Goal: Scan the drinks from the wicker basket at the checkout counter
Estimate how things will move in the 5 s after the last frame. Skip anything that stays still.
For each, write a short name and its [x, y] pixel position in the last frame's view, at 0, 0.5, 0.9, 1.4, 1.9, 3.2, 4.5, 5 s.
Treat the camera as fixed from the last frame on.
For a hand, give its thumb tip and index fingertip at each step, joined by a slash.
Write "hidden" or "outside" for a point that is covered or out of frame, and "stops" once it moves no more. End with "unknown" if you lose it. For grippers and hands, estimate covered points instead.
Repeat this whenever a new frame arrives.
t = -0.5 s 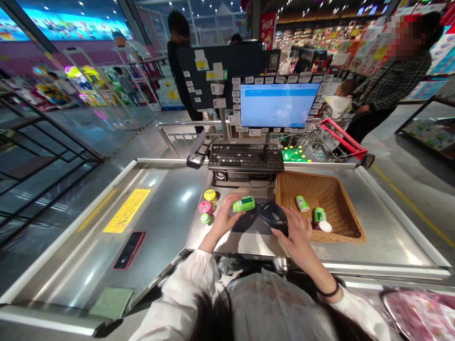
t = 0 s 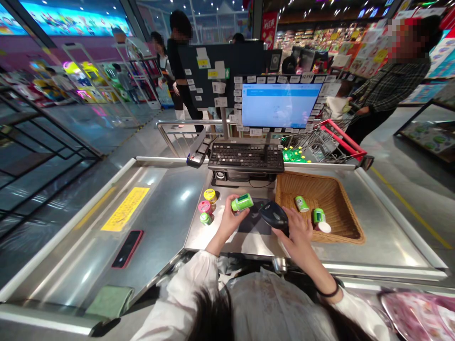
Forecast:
black handheld barcode scanner: [274, 216] [278, 216] [272, 218] [269, 219] [271, 220] [273, 219] [342, 224] [350, 223]
small green bottle: [242, 203] [251, 205] [252, 204] [253, 204] [248, 206] hidden [217, 211] [217, 211]
left hand: [247, 208]/[239, 198] [250, 211]/[252, 200] [249, 210]/[251, 201] [251, 211]/[252, 202] [242, 213]/[246, 203] [222, 217]/[223, 203] [305, 205]/[314, 199] [307, 204]/[307, 206]
right hand: [275, 226]/[279, 211] [279, 227]/[282, 212] [274, 230]/[277, 213] [272, 231]/[275, 216] [274, 230]/[276, 215] [274, 229]/[278, 215] [343, 236]/[345, 227] [353, 235]/[354, 227]

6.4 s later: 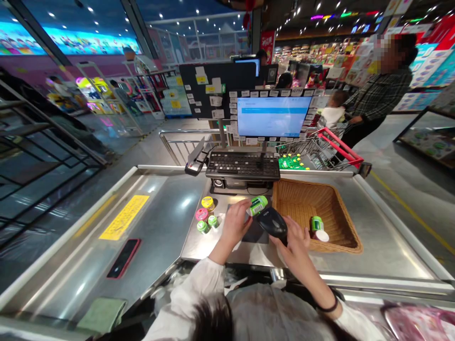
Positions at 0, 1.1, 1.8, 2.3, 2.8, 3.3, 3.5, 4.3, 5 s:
black handheld barcode scanner: [272, 224] [272, 224] [269, 222] [272, 221] [297, 222] [352, 233] [358, 236] [329, 224] [289, 219]
small green bottle: [257, 206] [219, 207] [221, 205] [220, 207] stops
small pink bottle: [321, 236] [321, 236] [321, 236] [321, 236] [321, 236] [321, 236] [324, 232] [295, 202] [266, 201]
left hand: [249, 216]/[252, 204] [225, 212]/[218, 204] [220, 213]/[218, 202] [222, 214]/[222, 202] [262, 205]/[264, 189] [311, 230]/[323, 223] [317, 235]/[326, 231] [288, 208]/[290, 197] [259, 211]/[264, 206]
right hand: [274, 234]/[277, 220] [274, 235]/[277, 221] [270, 233]/[274, 219] [273, 231]/[277, 219] [297, 231]/[302, 222] [351, 241]/[354, 237] [359, 244]/[361, 240] [328, 234]/[332, 224] [290, 229]/[293, 217]

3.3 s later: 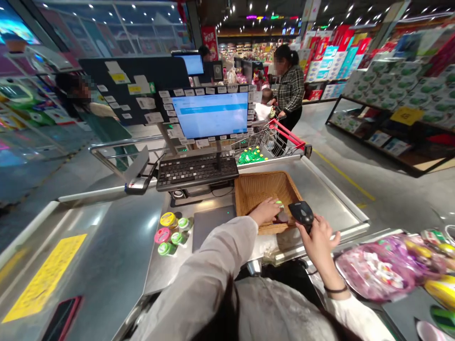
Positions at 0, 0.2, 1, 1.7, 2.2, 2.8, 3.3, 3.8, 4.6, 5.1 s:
black handheld barcode scanner: [301, 214] [307, 215] [283, 212] [248, 219] [247, 219] [245, 220] [235, 226] [234, 229] [271, 217] [301, 216]
small pink bottle: [282, 217] [285, 218] [252, 200] [225, 207] [225, 207] [198, 221] [177, 249] [182, 254] stops
left hand: [274, 219]/[283, 210] [280, 222]/[286, 216] [248, 207]/[247, 196] [219, 220]/[224, 212] [218, 219]/[223, 212] [203, 224]/[191, 216] [182, 251]/[172, 240] [184, 261]/[178, 251] [239, 217]/[237, 199] [272, 215]/[281, 202]
right hand: [301, 222]/[305, 217] [307, 222]/[310, 217] [283, 223]/[286, 211] [249, 230]/[252, 215] [246, 230]/[251, 215] [245, 232]/[249, 217] [237, 238]/[240, 223] [234, 241]/[239, 224] [269, 229]/[275, 215] [300, 225]/[304, 217]

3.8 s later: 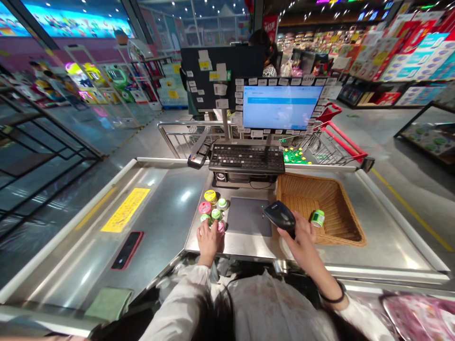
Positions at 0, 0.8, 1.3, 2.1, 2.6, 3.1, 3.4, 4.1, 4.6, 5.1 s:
black handheld barcode scanner: [280, 217] [319, 219] [358, 228] [360, 228] [341, 222] [307, 215] [300, 215] [293, 218] [292, 220] [287, 219]
small green bottle with dark label: [318, 218] [318, 218] [318, 218] [309, 208] [304, 195] [269, 194] [261, 192] [264, 197] stops
left hand: [221, 231]/[217, 221] [282, 208]/[284, 190] [312, 218]/[326, 208] [312, 221]/[313, 212] [306, 205]/[302, 190] [267, 193]/[264, 187] [266, 199]/[258, 189] [259, 194]/[259, 193] [266, 204]/[258, 193] [261, 206]/[256, 193]
right hand: [281, 228]/[284, 215] [317, 229]/[324, 218] [356, 237]/[358, 230] [360, 237]/[360, 230] [341, 233]/[343, 224] [306, 227]/[311, 216] [299, 226]/[304, 215] [292, 229]/[296, 215] [293, 232]/[296, 218] [288, 233]/[291, 218]

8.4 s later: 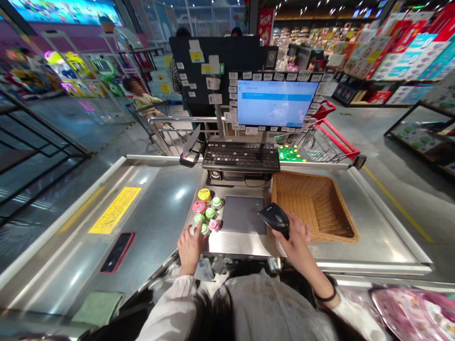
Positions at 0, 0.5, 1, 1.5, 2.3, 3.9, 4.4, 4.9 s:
black handheld barcode scanner: [274, 219] [248, 217] [246, 219] [251, 215] [252, 209] stops
small green bottle: [217, 204] [217, 204] [217, 204] [217, 204] [217, 204] [217, 204] [217, 204] [220, 212]
small pink bottle: [214, 225] [214, 225] [214, 225] [214, 225] [215, 230] hidden [299, 215] [299, 215]
small green bottle with dark label: [204, 229] [204, 229] [204, 229] [204, 229] [206, 232] hidden [289, 221] [289, 221]
left hand: [202, 236]/[200, 222] [218, 230]/[217, 212] [232, 233]/[237, 214] [228, 230]/[232, 213] [208, 238]/[199, 217] [295, 217]/[298, 211] [204, 203]/[199, 187] [206, 201]/[201, 193]
right hand: [275, 229]/[278, 217] [251, 229]/[253, 216] [250, 231]/[251, 216] [252, 227]/[255, 215] [217, 240]/[209, 220] [299, 211]/[302, 204] [223, 208]/[217, 195] [221, 216]/[220, 207]

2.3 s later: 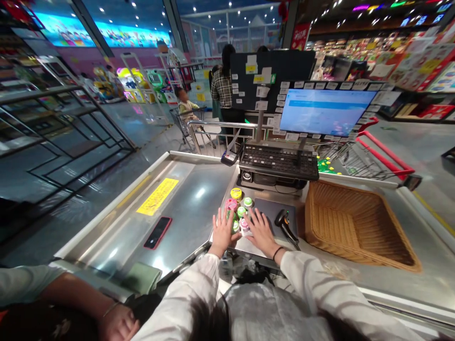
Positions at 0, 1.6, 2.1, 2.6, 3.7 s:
small green bottle: [247, 204] [247, 204] [247, 204] [253, 210] [347, 234]
small pink bottle: [245, 225] hidden [335, 227] stops
small green bottle with dark label: [235, 226] hidden [324, 231] stops
jar with yellow lid: [236, 194] [236, 194] [235, 193] [235, 196] [328, 198]
left hand: [239, 232]/[233, 210] [334, 226]/[337, 221] [238, 198]/[234, 183] [240, 197]/[235, 188] [332, 201]/[330, 190]
right hand: [248, 235]/[243, 214] [339, 222]/[342, 214] [258, 205]/[253, 192] [257, 211]/[256, 203] [339, 214]/[342, 211]

